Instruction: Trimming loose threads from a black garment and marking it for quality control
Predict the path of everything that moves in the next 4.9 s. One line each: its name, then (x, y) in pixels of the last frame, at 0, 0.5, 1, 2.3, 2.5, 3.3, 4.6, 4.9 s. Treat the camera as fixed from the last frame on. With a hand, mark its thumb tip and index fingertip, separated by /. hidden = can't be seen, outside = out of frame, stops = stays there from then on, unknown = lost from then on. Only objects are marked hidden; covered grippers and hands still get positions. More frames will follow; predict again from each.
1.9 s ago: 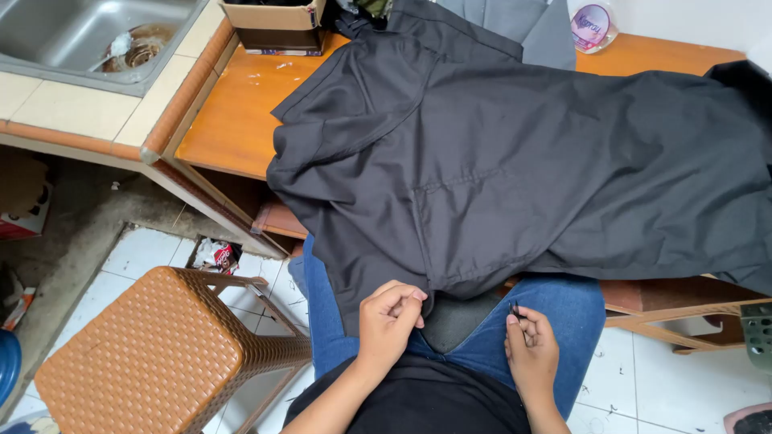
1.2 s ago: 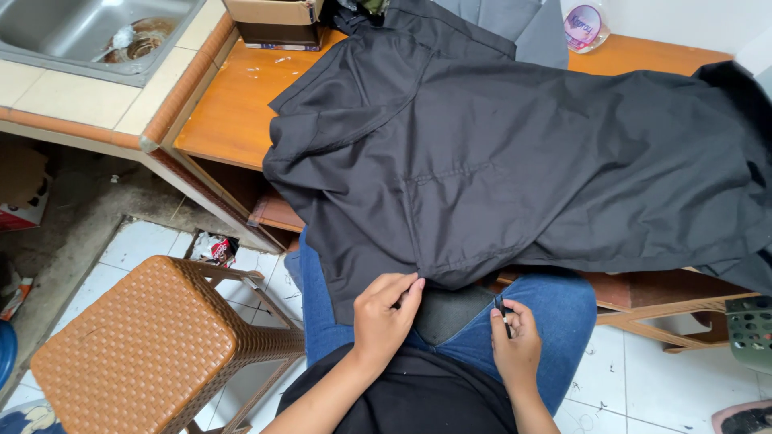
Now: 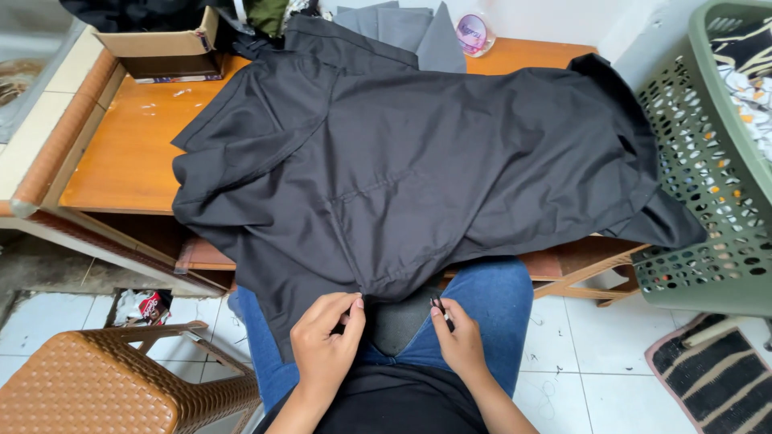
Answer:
black shirt: (413, 166) (411, 171) (411, 172) (430, 169) stops
small black thread snips: (444, 315) (441, 315) (440, 317) (402, 297) (399, 295) (400, 294) (393, 295) (393, 295)
left hand: (357, 301)/(361, 303) (358, 301)/(362, 299) (357, 302)/(361, 305) (371, 296)/(373, 295) (371, 298)/(371, 296) (373, 297)/(378, 299) stops
right hand: (435, 310)/(432, 306) (433, 314)/(433, 307) (429, 317)/(429, 314) (402, 302)/(409, 286) (400, 303)/(407, 287) (405, 299)/(406, 286) (400, 299)/(399, 286) (401, 297)/(400, 288)

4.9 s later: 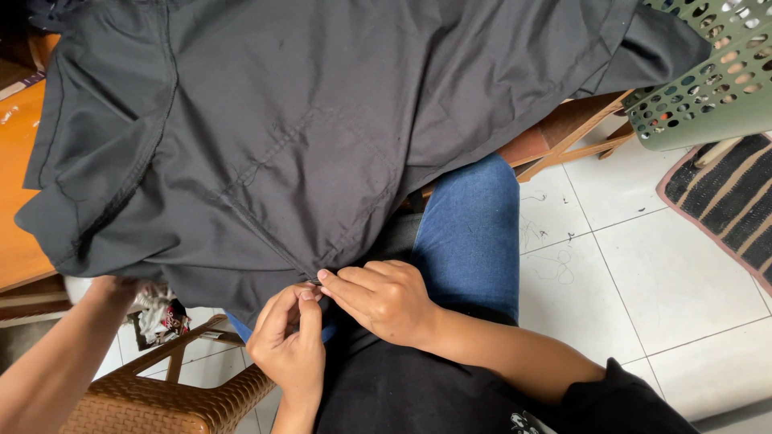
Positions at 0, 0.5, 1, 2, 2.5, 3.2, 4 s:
black shirt: (315, 105) (313, 105) (304, 108) (283, 114) (293, 133) (319, 130) (329, 130)
small black thread snips: (316, 285) (331, 284) (352, 286) (362, 279) (424, 324) (415, 286) (435, 293)
left hand: (303, 291)/(312, 290) (279, 294)/(296, 303) (303, 275)/(310, 284) (306, 245)/(315, 248) (333, 302)/(351, 321) (383, 305)/(374, 310) (362, 278)/(372, 279)
right hand: (327, 283)/(321, 275) (336, 288)/(336, 279) (341, 287)/(344, 270) (348, 279)/(346, 260) (404, 324)/(411, 297) (389, 282)/(381, 272) (420, 290)/(416, 270)

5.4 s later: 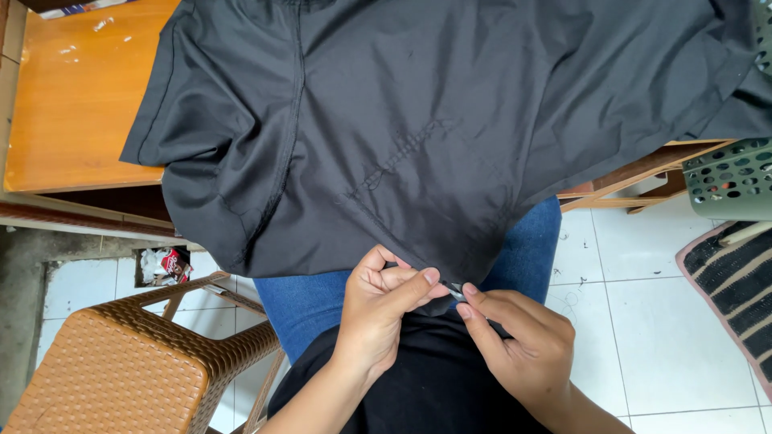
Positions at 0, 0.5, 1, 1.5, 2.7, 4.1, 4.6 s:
small black thread snips: (475, 307) (468, 305) (461, 296) (471, 306) (468, 306) (479, 320) (512, 320)
right hand: (464, 303)/(467, 293) (460, 298)/(461, 293) (459, 297)/(462, 294) (460, 298)/(462, 290) (457, 303)/(457, 298) (464, 313)/(468, 306) (488, 304)/(497, 291)

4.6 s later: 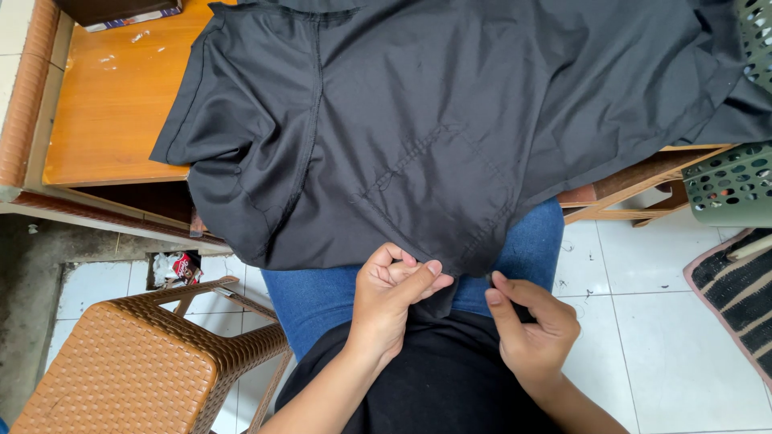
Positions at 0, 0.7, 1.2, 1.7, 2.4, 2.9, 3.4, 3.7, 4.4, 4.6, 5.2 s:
small black thread snips: (514, 306) (453, 311) (476, 341) (502, 267) (490, 277) (491, 287) (479, 283) (479, 269) (499, 280) (487, 288) (481, 255)
left hand: (435, 266)/(410, 269) (434, 267)/(424, 283) (450, 282)/(441, 289) (422, 269)/(433, 274) (437, 246)/(426, 265) (419, 253)/(439, 257) (420, 264)/(442, 256) (437, 267)/(440, 256) (442, 259)/(435, 269) (443, 261)/(438, 267) (436, 257)/(441, 256)
right hand: (490, 291)/(499, 278) (453, 313)/(459, 312) (452, 347)/(462, 318) (481, 248)/(468, 256) (458, 271)/(458, 263) (462, 277)/(459, 266) (469, 286)/(463, 276) (460, 265)/(464, 278) (476, 267)/(471, 271) (456, 276)/(458, 266) (460, 258)/(454, 258)

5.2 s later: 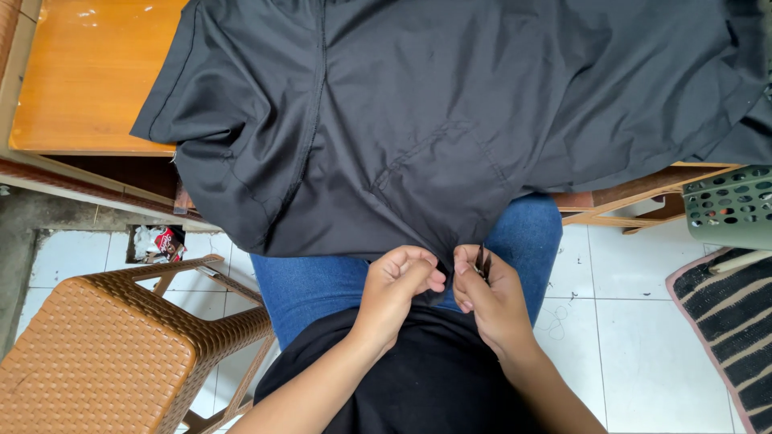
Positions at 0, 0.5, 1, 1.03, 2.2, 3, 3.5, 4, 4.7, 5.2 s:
small black thread snips: (481, 264) (495, 258) (497, 305) (496, 308) (478, 312) (470, 305) (470, 304) (475, 307) (479, 300) (471, 304)
left hand: (435, 263)/(439, 262) (435, 241)/(424, 245) (437, 266)/(439, 295) (436, 267)/(439, 293) (447, 306)/(432, 303) (448, 304)/(438, 298) stops
right hand: (459, 265)/(453, 265) (466, 250)/(463, 243) (454, 290)/(461, 278) (453, 290)/(459, 279) (467, 304)/(473, 296) (460, 298)/(467, 289) (461, 297)/(469, 293) (460, 297)/(471, 285) (462, 289)/(474, 283) (456, 294)/(466, 285)

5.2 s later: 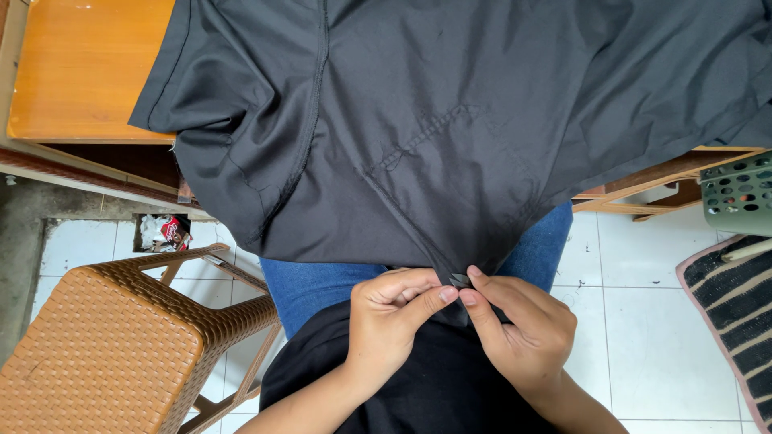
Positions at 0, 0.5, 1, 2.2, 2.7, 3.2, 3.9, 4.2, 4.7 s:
small black thread snips: (480, 295) (482, 294) (482, 295) (485, 302) (477, 294) (502, 313) (494, 315) (521, 303) (497, 320)
left hand: (453, 291)/(448, 290) (453, 291)/(450, 281) (454, 291)/(449, 281) (446, 288)/(446, 278) stops
right hand: (465, 285)/(474, 275) (469, 285)/(474, 275) (467, 288)/(475, 276) (479, 294)/(481, 286) (471, 290)/(478, 283) (469, 319)/(489, 276) (460, 282)/(465, 276) (497, 284)/(494, 283) (454, 285)/(457, 282)

